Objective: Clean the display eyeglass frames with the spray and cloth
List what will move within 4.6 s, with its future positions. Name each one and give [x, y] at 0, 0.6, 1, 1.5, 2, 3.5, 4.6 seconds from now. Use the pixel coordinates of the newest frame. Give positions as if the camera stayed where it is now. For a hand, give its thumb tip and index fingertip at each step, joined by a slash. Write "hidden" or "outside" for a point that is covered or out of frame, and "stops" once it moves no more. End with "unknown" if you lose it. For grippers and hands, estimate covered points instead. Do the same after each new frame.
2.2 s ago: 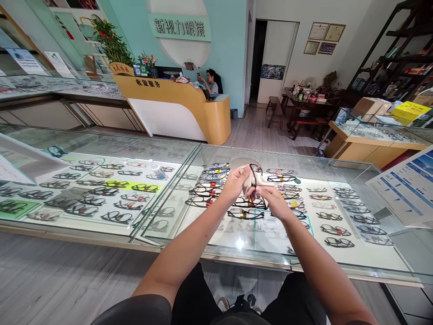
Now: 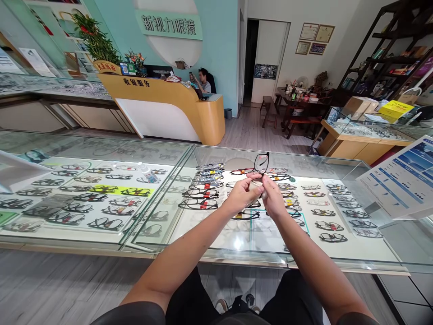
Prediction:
beige cleaning cloth: [254, 190] [253, 194] [253, 193] [256, 188] [254, 196] [257, 196] [246, 180]
left hand: [267, 190]/[264, 179] [262, 183]/[261, 183] [260, 182]/[263, 186] [266, 193]/[266, 181] [260, 182]/[261, 187] [259, 181]/[260, 190] [242, 166]/[246, 168]

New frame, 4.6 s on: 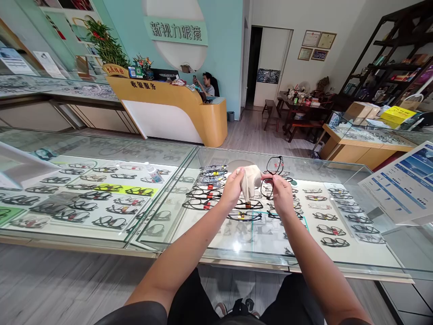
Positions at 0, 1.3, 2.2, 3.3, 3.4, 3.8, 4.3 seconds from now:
black eyeglass frames: [272, 176] [262, 181] [284, 157] [271, 137] [273, 136] [275, 137] [276, 136]
beige cleaning cloth: [250, 181] [164, 219] [163, 215] stops
left hand: [246, 167]/[250, 169] [165, 203]/[161, 198] [275, 165]/[258, 132] [264, 145]/[248, 127] [262, 144]/[250, 126] stops
right hand: [273, 176]/[263, 177] [262, 184]/[254, 192] [310, 163]/[293, 154] [288, 150]/[292, 138] [290, 149]/[294, 138] [293, 150]/[297, 136] [294, 148]/[299, 136]

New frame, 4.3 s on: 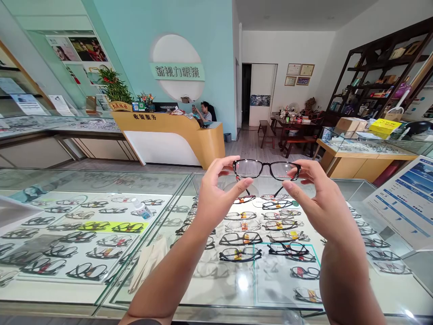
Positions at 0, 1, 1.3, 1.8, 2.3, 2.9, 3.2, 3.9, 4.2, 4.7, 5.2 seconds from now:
black eyeglass frames: [266, 170] [263, 169] [263, 169] [263, 168] [263, 165] [264, 166] [265, 166] [264, 168] [261, 168] [259, 170] [253, 163]
left hand: [251, 179]/[240, 160] [253, 180]/[233, 164] [253, 180]/[232, 164] [250, 179]/[231, 163] [248, 176]/[232, 160] [249, 176]/[234, 159] [248, 176]/[236, 158] [251, 177]/[234, 163] [252, 179]/[230, 165] [253, 183]/[229, 166] [240, 170]/[223, 153]
right hand: [285, 183]/[290, 167] [284, 182]/[293, 165] [284, 179]/[292, 162] [283, 178]/[293, 164] [285, 179]/[296, 163] [287, 179]/[296, 165] [288, 179]/[298, 165] [288, 180]/[297, 165] [286, 179]/[292, 163] [280, 180]/[288, 163] [278, 187]/[283, 160]

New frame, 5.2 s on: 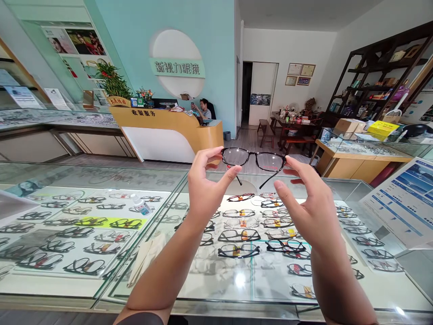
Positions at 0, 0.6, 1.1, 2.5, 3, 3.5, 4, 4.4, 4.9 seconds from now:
black eyeglass frames: [253, 160] [256, 161] [249, 160] [250, 165] [258, 171] [264, 179] [261, 182] [266, 172] [264, 179]
left hand: [240, 167]/[223, 150] [246, 172]/[224, 152] [243, 167]/[223, 147] [246, 175]/[216, 149] [253, 179]/[228, 154] [260, 185]/[249, 161] [260, 191]/[248, 161] [249, 179]/[241, 165] [267, 188]/[265, 188]
right hand: [277, 184]/[282, 158] [277, 183]/[287, 152] [273, 188]/[279, 156] [286, 171]/[284, 162] [292, 172]/[286, 164] [269, 181]/[266, 183] [265, 184]/[263, 189] [271, 176]/[268, 177] [266, 182]/[262, 182]

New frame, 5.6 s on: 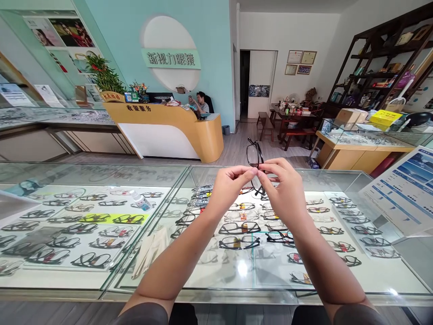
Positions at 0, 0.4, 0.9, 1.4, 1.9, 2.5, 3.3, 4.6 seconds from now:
black eyeglass frames: [256, 167] [250, 165] [246, 193] [246, 197] stops
dark red eyeglass frames: [242, 190] [242, 190] [242, 190] [242, 190] [242, 190] [245, 188] [244, 272] [239, 258]
left hand: [259, 170]/[257, 177] [251, 166]/[246, 172] [244, 192]/[244, 196] [244, 197]/[242, 199] [243, 194]/[242, 196] [245, 192]/[242, 194] [253, 204]/[257, 193] [244, 201]/[243, 201]
right hand: [259, 171]/[254, 169] [262, 173]/[258, 169] [268, 171]/[263, 171] [269, 172]/[264, 173] [268, 172]/[264, 175] [269, 171]/[265, 177] [272, 192]/[266, 199] [264, 200]/[264, 202]

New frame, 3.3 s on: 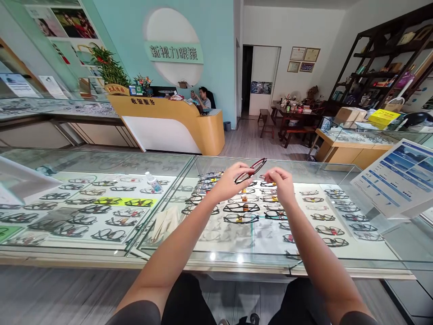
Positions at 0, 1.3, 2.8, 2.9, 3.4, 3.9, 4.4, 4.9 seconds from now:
dark red eyeglass frames: [250, 171] [245, 183] [251, 188] [251, 188] [251, 185] [250, 186] [254, 182] [252, 181]
small white spray bottle: [154, 184] [154, 184] [154, 184] [154, 184] [154, 184] [150, 181] [156, 173] [227, 176]
left hand: [253, 181]/[256, 173] [245, 180]/[244, 181] [251, 189]/[248, 188] [251, 189]/[248, 188] [186, 161]/[170, 157] [158, 169]/[147, 174] [163, 166]/[159, 167] [233, 176]/[234, 177]
right hand: [269, 171]/[264, 177] [262, 180]/[262, 182] [245, 194]/[245, 187] [246, 193]/[244, 188] [250, 188]/[249, 181] [250, 189]/[249, 183] [254, 185]/[252, 177] [254, 183]/[250, 178]

